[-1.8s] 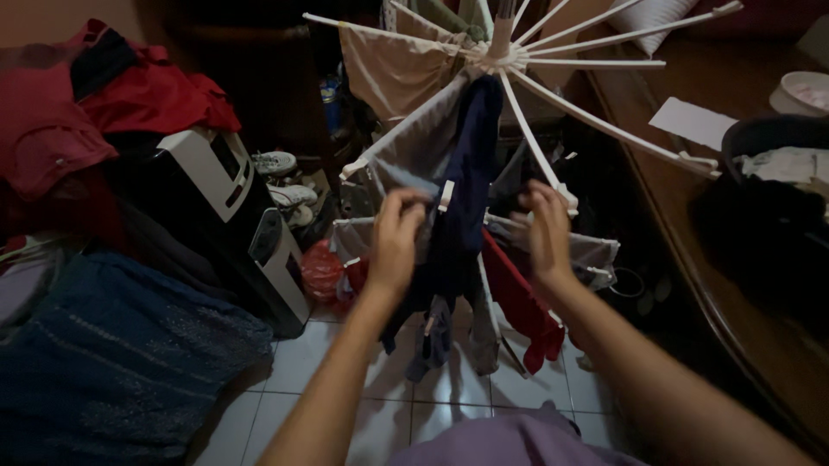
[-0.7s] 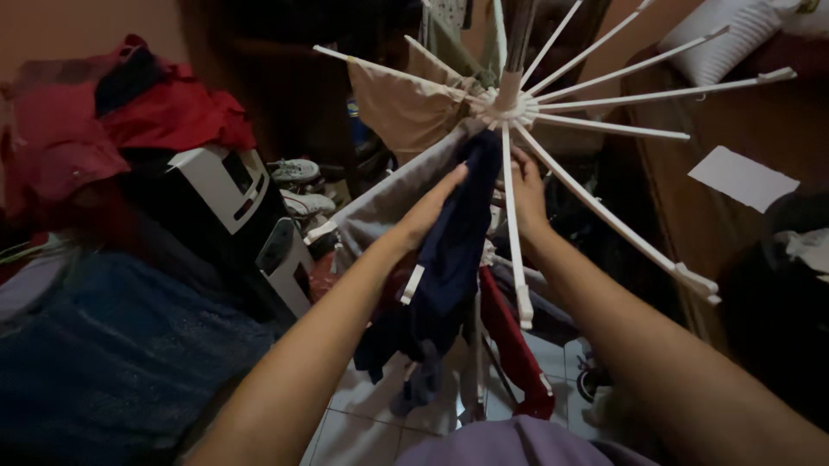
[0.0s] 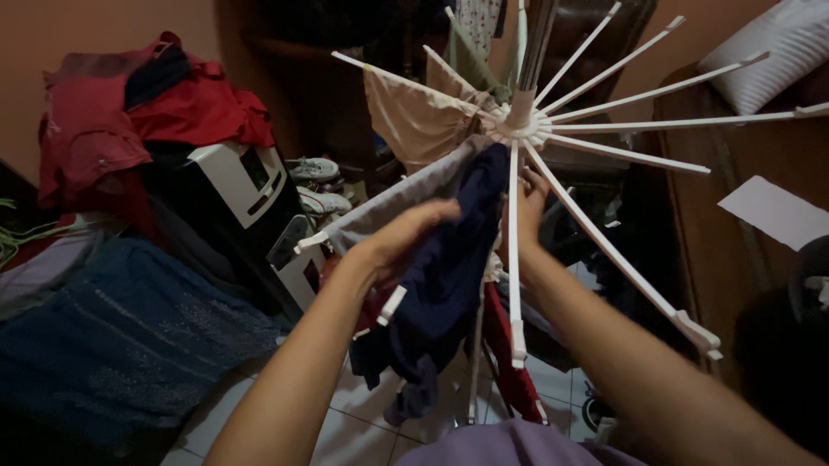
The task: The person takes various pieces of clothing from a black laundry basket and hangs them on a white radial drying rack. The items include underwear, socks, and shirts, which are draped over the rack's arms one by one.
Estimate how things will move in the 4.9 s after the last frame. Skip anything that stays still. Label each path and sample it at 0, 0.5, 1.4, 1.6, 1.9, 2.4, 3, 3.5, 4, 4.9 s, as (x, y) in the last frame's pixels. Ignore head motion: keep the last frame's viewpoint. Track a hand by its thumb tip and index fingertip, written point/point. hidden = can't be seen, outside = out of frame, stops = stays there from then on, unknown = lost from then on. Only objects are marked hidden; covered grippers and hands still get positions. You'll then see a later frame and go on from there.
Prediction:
left hand: (446, 212)/(470, 204) (442, 247)/(468, 254) (406, 295)/(449, 288) (418, 320)/(450, 315) (419, 349)/(439, 336) (443, 401)/(447, 408) (586, 435)/(594, 415) (765, 435)/(772, 418) outside outside
right hand: (515, 174)/(520, 168) (465, 232)/(478, 211) (435, 295)/(454, 258) (443, 319)/(465, 286) (450, 344)/(441, 339) (502, 368)/(506, 352) (649, 390)/(659, 364) outside outside outside

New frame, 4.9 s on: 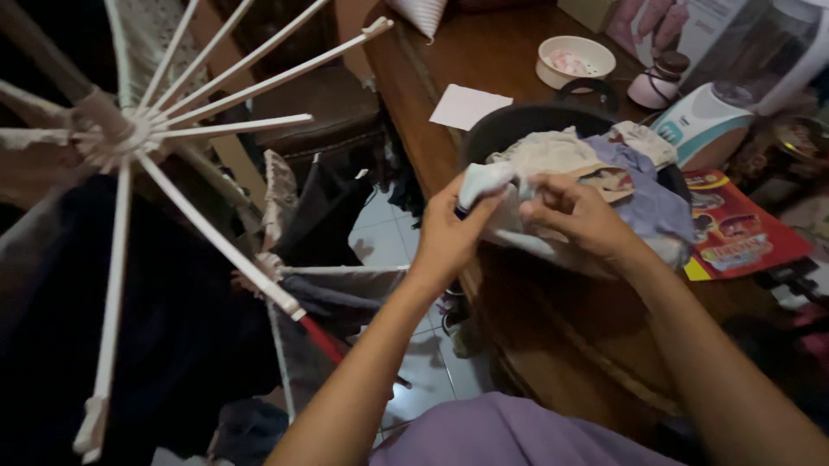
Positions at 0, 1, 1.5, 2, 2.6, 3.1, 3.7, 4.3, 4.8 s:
pale blue patterned garment: (531, 217) (277, 451) outside outside outside (98, 463) (116, 410) (70, 387) (123, 346)
left hand: (498, 195)/(498, 175) (208, 416)/(219, 423) outside outside outside outside outside outside outside/(29, 444)
right hand: (530, 209)/(532, 187) (325, 379)/(320, 360) outside/(148, 464) (32, 404)/(79, 402) (101, 325)/(140, 328) (120, 284)/(154, 274) (121, 224)/(149, 227) (82, 183)/(102, 194) (103, 187)/(120, 179)

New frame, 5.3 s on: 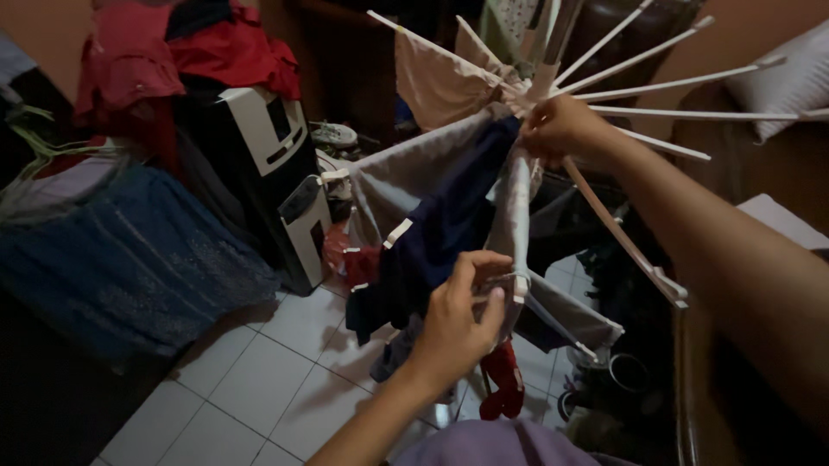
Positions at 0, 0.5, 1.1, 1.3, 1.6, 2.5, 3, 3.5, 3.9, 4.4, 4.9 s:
pale blue patterned garment: (510, 227) (481, 230) (464, 229) (464, 233) (457, 236) (483, 273) (500, 261) (496, 265) (491, 262) (491, 260) (499, 244)
left hand: (507, 292)/(502, 262) (488, 263)/(477, 256) (490, 282)/(488, 261) (501, 279)/(499, 261) (497, 270)/(495, 263) (476, 212)/(496, 188) (500, 263)/(502, 244) (500, 186)/(504, 163) (496, 206)/(506, 200) (469, 311)/(487, 324) (624, 395)/(625, 381)
right hand: (524, 133)/(529, 133) (538, 192)/(530, 180) (511, 288)/(529, 268) (519, 286)/(534, 266) (509, 297)/(521, 262) (579, 231)/(564, 202) (508, 297)/(498, 291) (536, 182)/(525, 167) (508, 215)/(480, 229) (523, 288)/(504, 291) (757, 306)/(758, 280)

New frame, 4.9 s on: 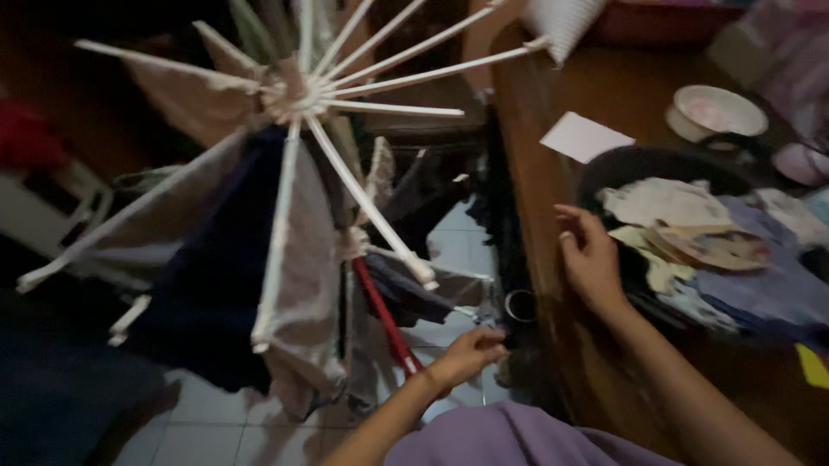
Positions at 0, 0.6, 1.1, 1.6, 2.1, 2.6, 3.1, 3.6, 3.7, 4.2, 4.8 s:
cream shorts with tan cuffs: (667, 210) (667, 210) (667, 210) (670, 212) (739, 168) (691, 192) (644, 316) (503, 381) (484, 383) (460, 351) (408, 278)
small black garment: hidden (617, 263) (682, 260) (644, 300) hidden hidden hidden hidden hidden hidden hidden
left hand: (501, 351)/(501, 335) (650, 338)/(672, 293) (668, 283)/(646, 219) (663, 331)/(666, 285) (691, 251)/(649, 173) (617, 244)/(598, 230) (548, 306)/(560, 291) (507, 330)/(530, 311) (497, 336)/(502, 305) (390, 306)/(384, 290) (332, 204)/(320, 190)
right hand: (564, 235)/(558, 211) (641, 281)/(652, 265) (738, 212)/(719, 213) (679, 267)/(690, 233) (828, 120)/(812, 107) (804, 56)/(767, 57) (662, 180)/(614, 190) (523, 296)/(503, 278) (504, 316)/(500, 300) (413, 259)/(423, 275) (349, 165)/(364, 175)

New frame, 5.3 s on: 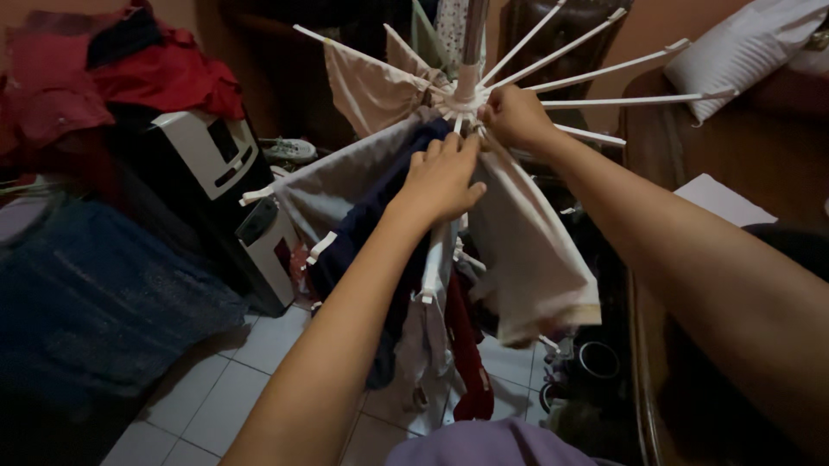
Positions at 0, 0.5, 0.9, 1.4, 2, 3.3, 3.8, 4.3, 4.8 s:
cream shorts with tan cuffs: (531, 246) (520, 260) (508, 244) (498, 220) (494, 230) (510, 230) (509, 219) (510, 230) (516, 227)
left hand: (479, 189)/(473, 141) (500, 178)/(481, 149) (495, 162)/(476, 127) (525, 222)/(496, 193) (515, 273)/(506, 264) (562, 309)/(554, 305) (565, 295)/(552, 282) (563, 325)/(553, 319) (508, 224)/(498, 196)
right hand: (480, 111)/(490, 112) (494, 123)/(485, 119) (513, 169)/(492, 179) (547, 173)/(520, 160) (536, 283)/(509, 275) (583, 311)/(560, 287) (586, 301)/(577, 280) (575, 306)/(561, 271) (650, 237)/(562, 221)

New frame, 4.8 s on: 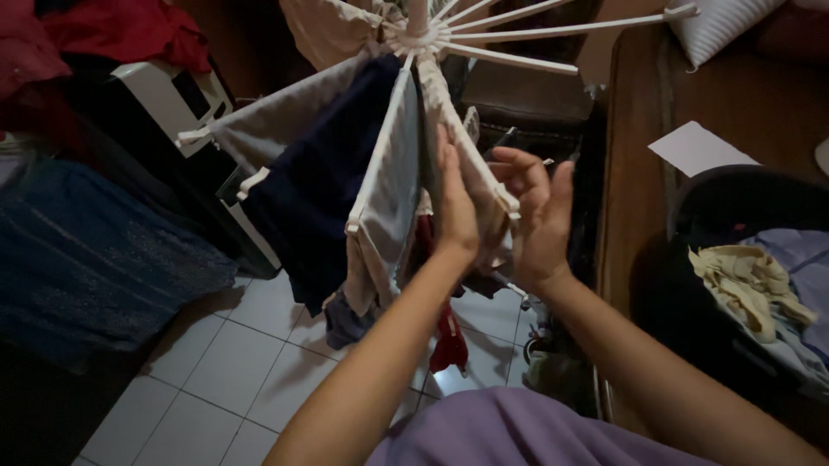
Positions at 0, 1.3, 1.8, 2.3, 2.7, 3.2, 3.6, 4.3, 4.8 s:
cream shorts with tan cuffs: (464, 162) (414, 161) (345, 146) (355, 161) stops
pale yellow garment: (745, 285) (745, 285) (745, 285) (745, 285) (745, 285) (745, 285) (760, 258) (812, 225) (521, 252)
left hand: (444, 153)/(442, 127) (535, 304)/(539, 284) (491, 281)/(495, 249) (488, 284)/(506, 226) (582, 307)/(600, 266) (617, 327)/(693, 317) (647, 308)/(682, 276) (615, 215)/(628, 204) (510, 214)/(507, 215)
right hand: (574, 160)/(498, 149) (404, 238)/(374, 194) (300, 227)/(260, 159) (419, 270)/(406, 256) (653, 252)/(655, 258) (760, 318)/(823, 287) (813, 247)/(812, 248) outside (530, 249)/(518, 228)

